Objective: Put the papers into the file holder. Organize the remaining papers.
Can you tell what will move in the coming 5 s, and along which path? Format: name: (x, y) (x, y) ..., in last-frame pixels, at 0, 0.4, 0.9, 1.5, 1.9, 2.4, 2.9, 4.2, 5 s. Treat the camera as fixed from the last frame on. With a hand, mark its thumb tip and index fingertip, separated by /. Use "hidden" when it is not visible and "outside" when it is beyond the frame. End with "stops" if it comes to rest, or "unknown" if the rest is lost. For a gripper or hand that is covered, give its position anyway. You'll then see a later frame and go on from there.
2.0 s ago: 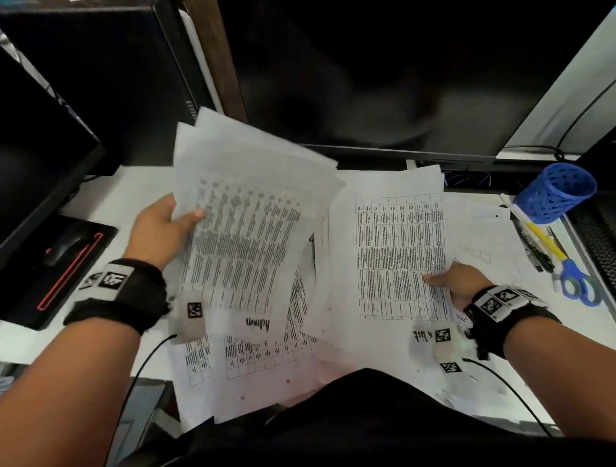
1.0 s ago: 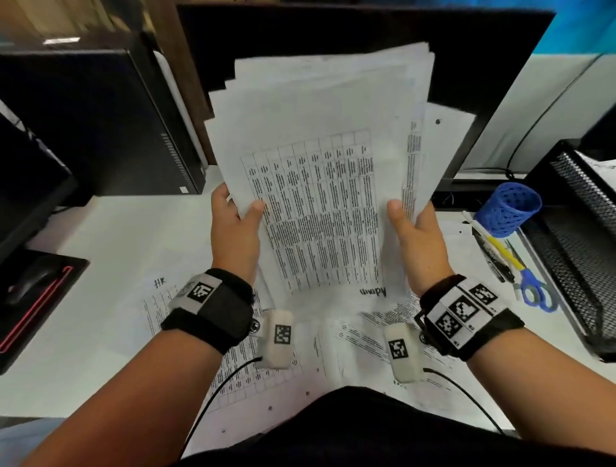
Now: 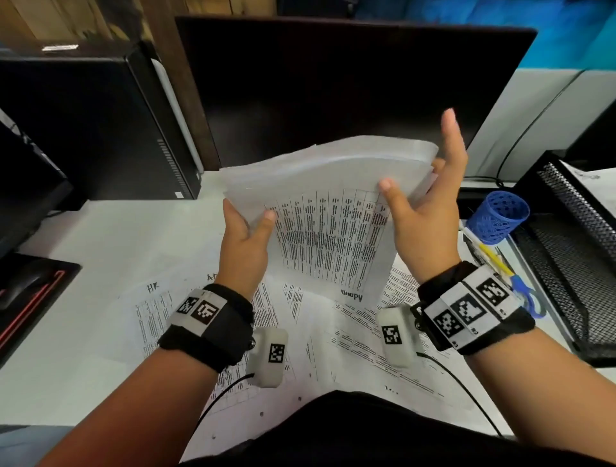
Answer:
paper stack marked "Admin": (325, 221) (324, 223) (319, 215) (323, 213) (334, 215) (356, 185) hidden hidden (607, 187)
left hand: (270, 211)/(244, 183) (283, 223)/(262, 191) (260, 212)/(254, 196) (277, 238)/(254, 218) (284, 244)/(278, 232) (319, 215)/(313, 200) unknown
right hand: (384, 184)/(442, 122) (382, 181)/(393, 125) (371, 208)/(383, 185) (363, 239)/(371, 215) (379, 239)/(385, 213) (437, 236)/(428, 226) unknown

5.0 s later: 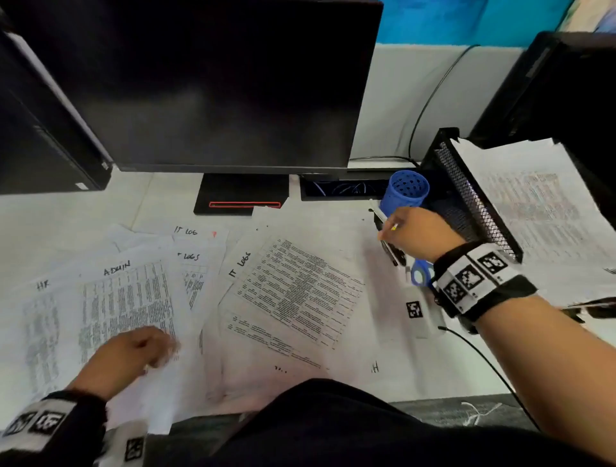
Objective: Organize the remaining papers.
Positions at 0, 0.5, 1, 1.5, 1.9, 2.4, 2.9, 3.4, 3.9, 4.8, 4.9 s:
paper stack marked "ADMIN" with IT log sheets: (130, 313) (144, 324) (143, 316) (164, 311) (184, 307) (184, 305) (189, 307) (240, 328) (217, 304) (195, 340) (188, 345)

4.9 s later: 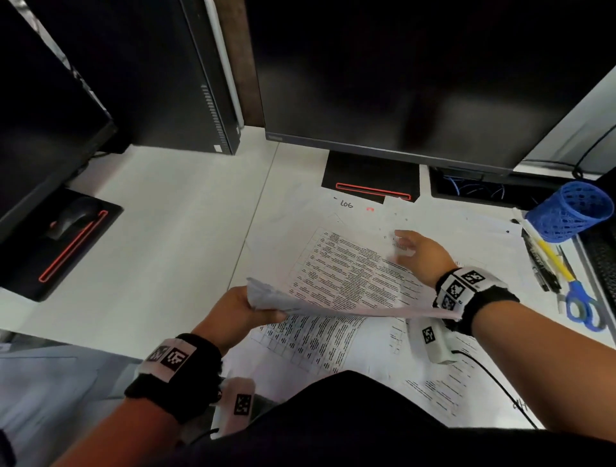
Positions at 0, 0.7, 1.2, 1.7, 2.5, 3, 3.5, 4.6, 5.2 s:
paper stack marked "ADMIN" with IT log sheets: (318, 325) (308, 321) (287, 254) (305, 287) (335, 269) (367, 283) (381, 244) (375, 192) (369, 198)
left hand: (286, 315)/(291, 309) (269, 310)/(265, 284) (241, 229)/(234, 217) (268, 261)/(265, 249) (292, 246)/(283, 241) (321, 277)/(309, 253) (301, 210)/(286, 199) (314, 175)/(308, 146) (312, 159)/(296, 128)
right hand: (393, 259)/(396, 235) (363, 277)/(387, 270) (385, 285)/(400, 290) (376, 274)/(379, 279) (438, 277)/(438, 278) (410, 281)/(414, 279) (427, 246)/(428, 231) (425, 212)/(426, 194) (426, 193)/(445, 156)

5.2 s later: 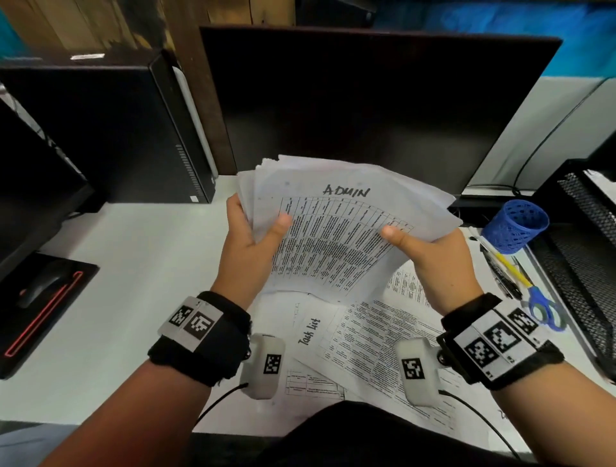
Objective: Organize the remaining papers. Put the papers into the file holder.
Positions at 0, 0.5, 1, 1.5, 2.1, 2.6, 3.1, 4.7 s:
paper stack marked "ADMIN" with IT log sheets: (337, 236) (327, 213) (341, 236) (336, 225) (327, 225) (341, 237) (334, 221) hidden
left hand: (283, 208)/(267, 184) (272, 209)/(252, 181) (296, 234)/(290, 220) (282, 225)/(265, 198) (287, 242)/(260, 215) (300, 270)/(277, 233) (288, 235)/(287, 217) unknown
right hand: (385, 227)/(397, 194) (373, 171)/(408, 140) (395, 163)/(398, 167) (391, 226)/(396, 204) (371, 245)/(382, 217) (377, 263)/(386, 241) (393, 247)/(389, 229) unknown

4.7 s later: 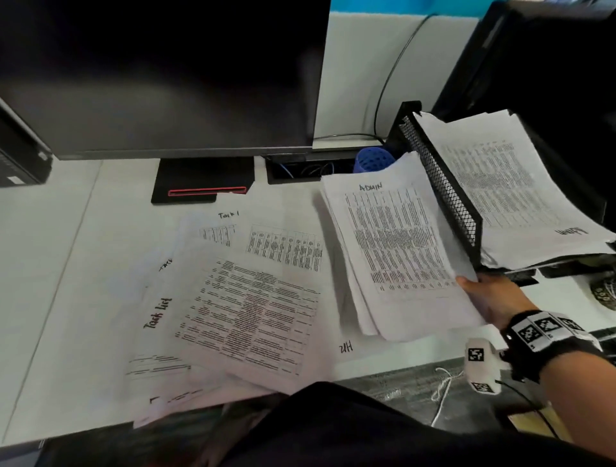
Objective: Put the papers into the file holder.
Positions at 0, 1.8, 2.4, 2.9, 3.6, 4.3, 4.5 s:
paper stack marked "Task list": (245, 318) (245, 318) (245, 318) (245, 318) (261, 291) (281, 279) (294, 274)

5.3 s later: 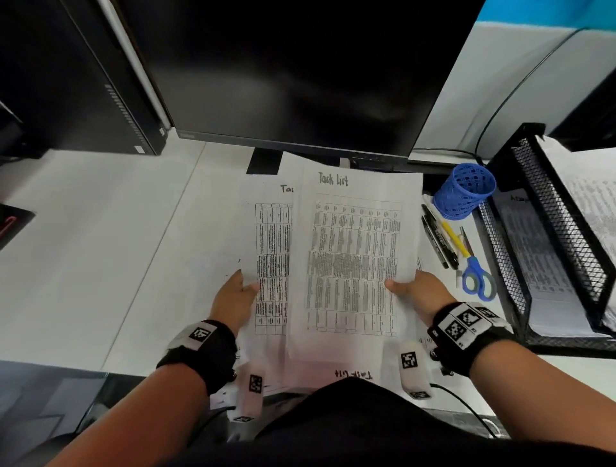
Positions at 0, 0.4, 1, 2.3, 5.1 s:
paper stack marked "Task list": (348, 270) (319, 276) (316, 293) (311, 299) (303, 300)
left hand: (255, 281)/(244, 270) (276, 276)/(266, 270) (276, 288)/(273, 272) (273, 292)/(257, 280) (269, 294)/(269, 289)
right hand: (382, 278)/(389, 280) (355, 275)/(359, 275) (405, 236)/(396, 205) (405, 279)/(427, 263) (388, 278)/(395, 276)

